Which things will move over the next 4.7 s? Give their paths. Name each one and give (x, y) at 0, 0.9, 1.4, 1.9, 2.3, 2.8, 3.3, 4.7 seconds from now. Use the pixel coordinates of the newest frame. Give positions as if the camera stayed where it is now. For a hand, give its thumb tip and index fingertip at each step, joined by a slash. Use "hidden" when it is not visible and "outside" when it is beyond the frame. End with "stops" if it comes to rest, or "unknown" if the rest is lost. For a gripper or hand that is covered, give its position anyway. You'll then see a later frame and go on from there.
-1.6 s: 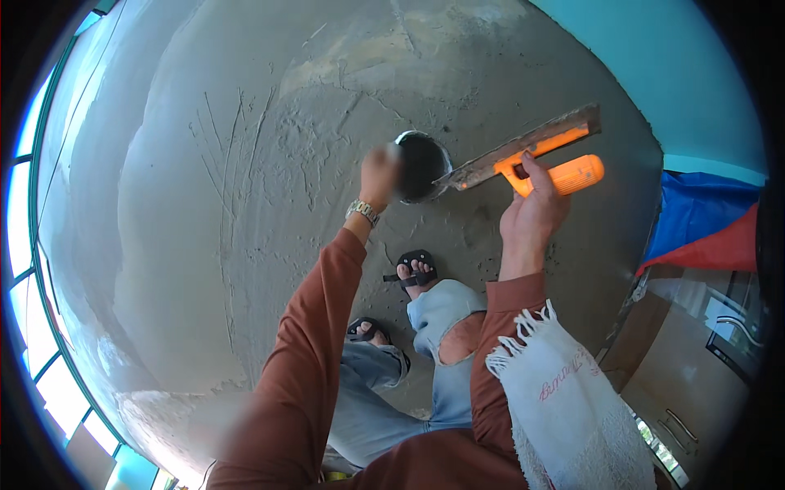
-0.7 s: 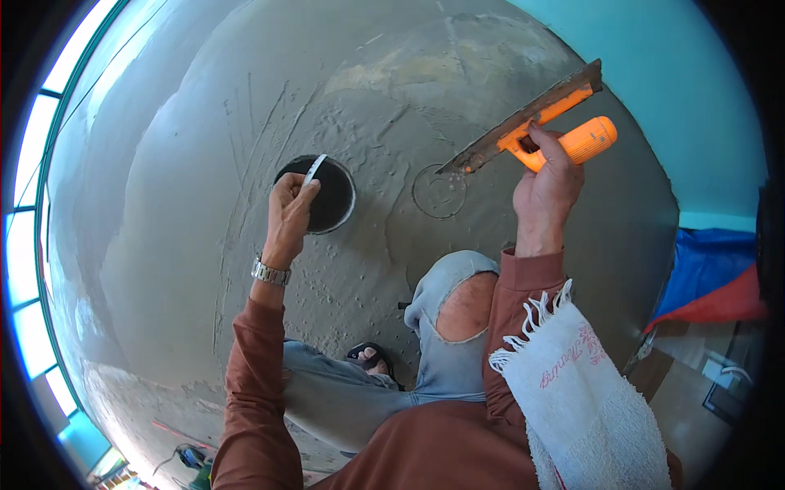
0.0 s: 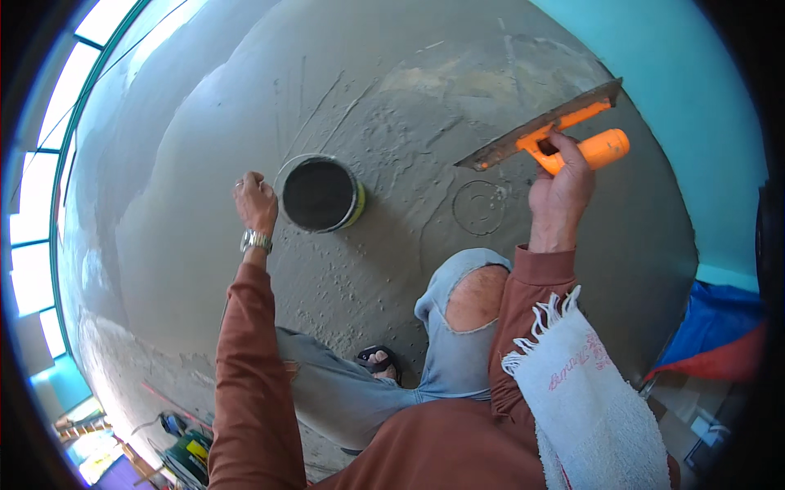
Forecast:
orange-handled steel trowel: (549, 132) (575, 144) (552, 156) (552, 248) (500, 166) (434, 208) (522, 166) (475, 207)
left hand: (267, 180)/(260, 179) (458, 72)/(467, 92) (371, 167)/(364, 168) (369, 169)/(364, 165) (376, 173)/(372, 167) (381, 173)/(369, 165) (376, 172)/(368, 165) (369, 176)/(364, 169)
right hand: (556, 132)/(561, 135) (580, 144)/(583, 146) (555, 155)/(559, 158) (553, 241)/(555, 243) (497, 158)/(503, 161) (436, 206)/(438, 198) (513, 168)/(517, 161) (471, 213)/(479, 207)

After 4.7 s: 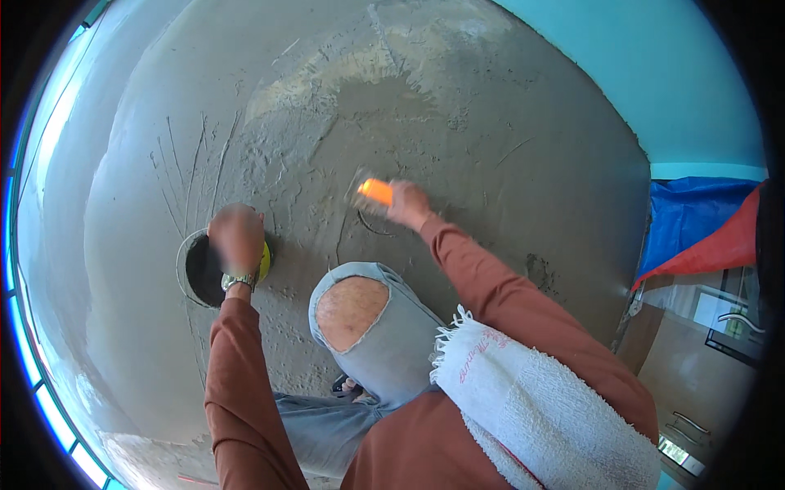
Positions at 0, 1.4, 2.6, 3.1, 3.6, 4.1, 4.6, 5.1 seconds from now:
dark bucket with yellow label: (224, 266) (204, 257) (206, 267) (205, 267) (206, 266) stops
orange-handled steel trowel: (384, 202) (320, 126) (376, 167) (356, 149) (384, 125) (357, 141) (398, 129) (357, 126)
right hand: (382, 210)/(389, 200) (323, 108)/(327, 110) (379, 172)/(374, 161) (361, 147)/(358, 136) (377, 118)/(385, 109) (358, 137)/(355, 126) (394, 116)/(404, 107) (348, 123)/(355, 112)

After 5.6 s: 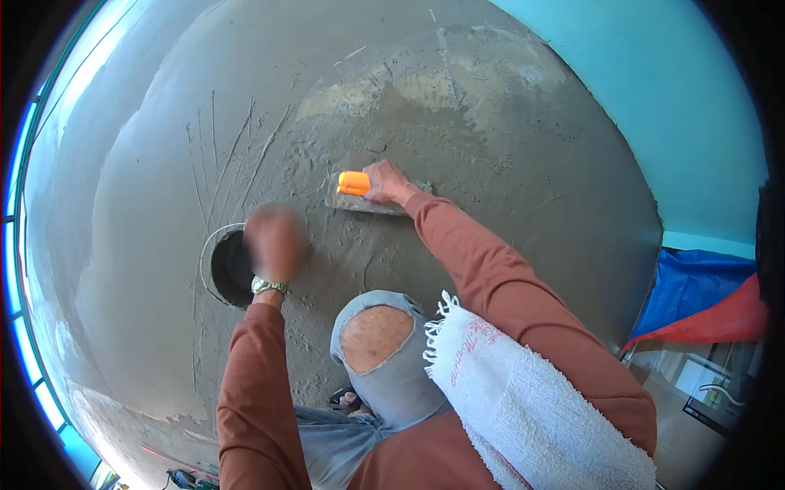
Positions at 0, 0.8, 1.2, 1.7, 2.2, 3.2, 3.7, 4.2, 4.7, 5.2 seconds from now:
orange-handled steel trowel: (374, 195) (392, 153) (377, 256) (389, 218) (453, 254) (292, 146) (313, 142) (385, 162) (307, 152) (294, 187)
left hand: (299, 226)/(296, 215) (242, 260)/(203, 259) stops
right hand: (368, 193)/(371, 182) (392, 155)/(394, 146) (370, 259)/(370, 251) (378, 225)/(379, 217) (443, 250)/(448, 254) (295, 128)/(301, 130) (311, 141)/(304, 135) (391, 167)/(386, 156) (301, 140)/(306, 137) (297, 182)/(298, 177)

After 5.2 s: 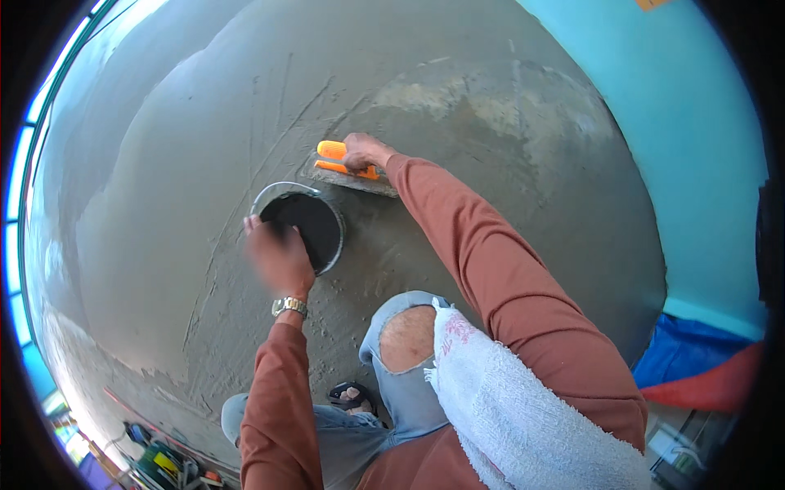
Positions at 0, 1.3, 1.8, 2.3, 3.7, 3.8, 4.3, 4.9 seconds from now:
orange-handled steel trowel: (351, 169) (501, 176) (416, 194) (499, 187) (561, 304) (553, 294) (513, 189) (410, 225)
right hand: (357, 165)/(357, 161) (499, 165)/(504, 164) (417, 190)/(418, 181) (500, 187)/(500, 178) (574, 291)/(571, 295) (570, 285)/(571, 288) (510, 174)/(514, 176) (408, 223)/(407, 216)

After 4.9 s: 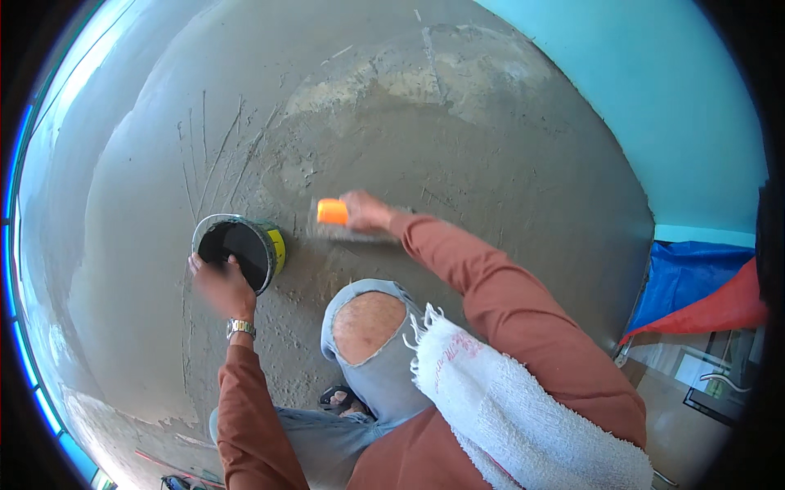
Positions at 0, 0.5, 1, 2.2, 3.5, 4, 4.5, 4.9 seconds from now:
orange-handled steel trowel: (352, 219) (451, 150) (355, 206) (485, 227) (363, 225) (500, 223) (511, 339) (533, 286)
right hand: (349, 218)/(347, 212) (439, 154)/(439, 140) (349, 207)/(349, 193) (484, 216)/(486, 218) (360, 227)/(367, 213) (499, 199)/(506, 213) (525, 328)/(526, 327) (548, 273)/(548, 276)

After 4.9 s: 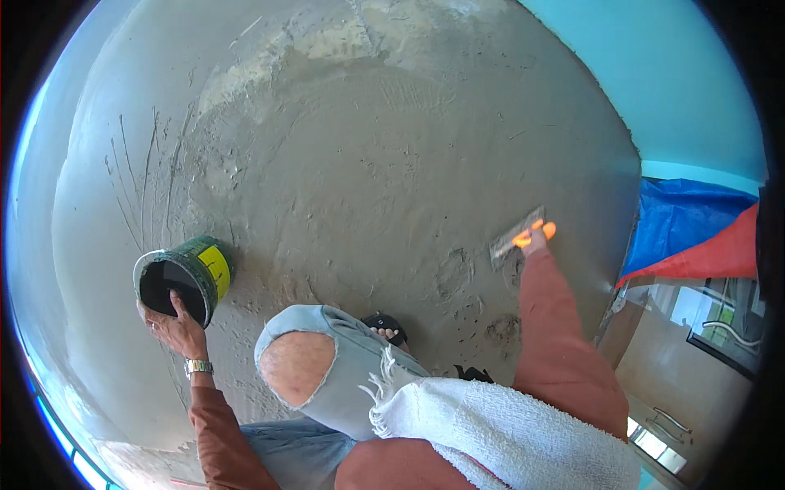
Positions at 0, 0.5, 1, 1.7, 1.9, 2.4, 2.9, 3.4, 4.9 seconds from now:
dark bucket with yellow label: (184, 282) (187, 281) (186, 279) (184, 276) (194, 268) (187, 274) stops
orange-handled steel trowel: (520, 236) (471, 109) (319, 156) (505, 161) (520, 164) (457, 168) (441, 175) stops
right hand: (535, 223)/(535, 226) (466, 88)/(470, 91) (310, 153)/(318, 141) (512, 144)/(516, 148) (516, 141)/(518, 143) (457, 149)/(467, 146) (495, 123)/(502, 114) (494, 122)/(500, 108) (494, 115)/(495, 108)

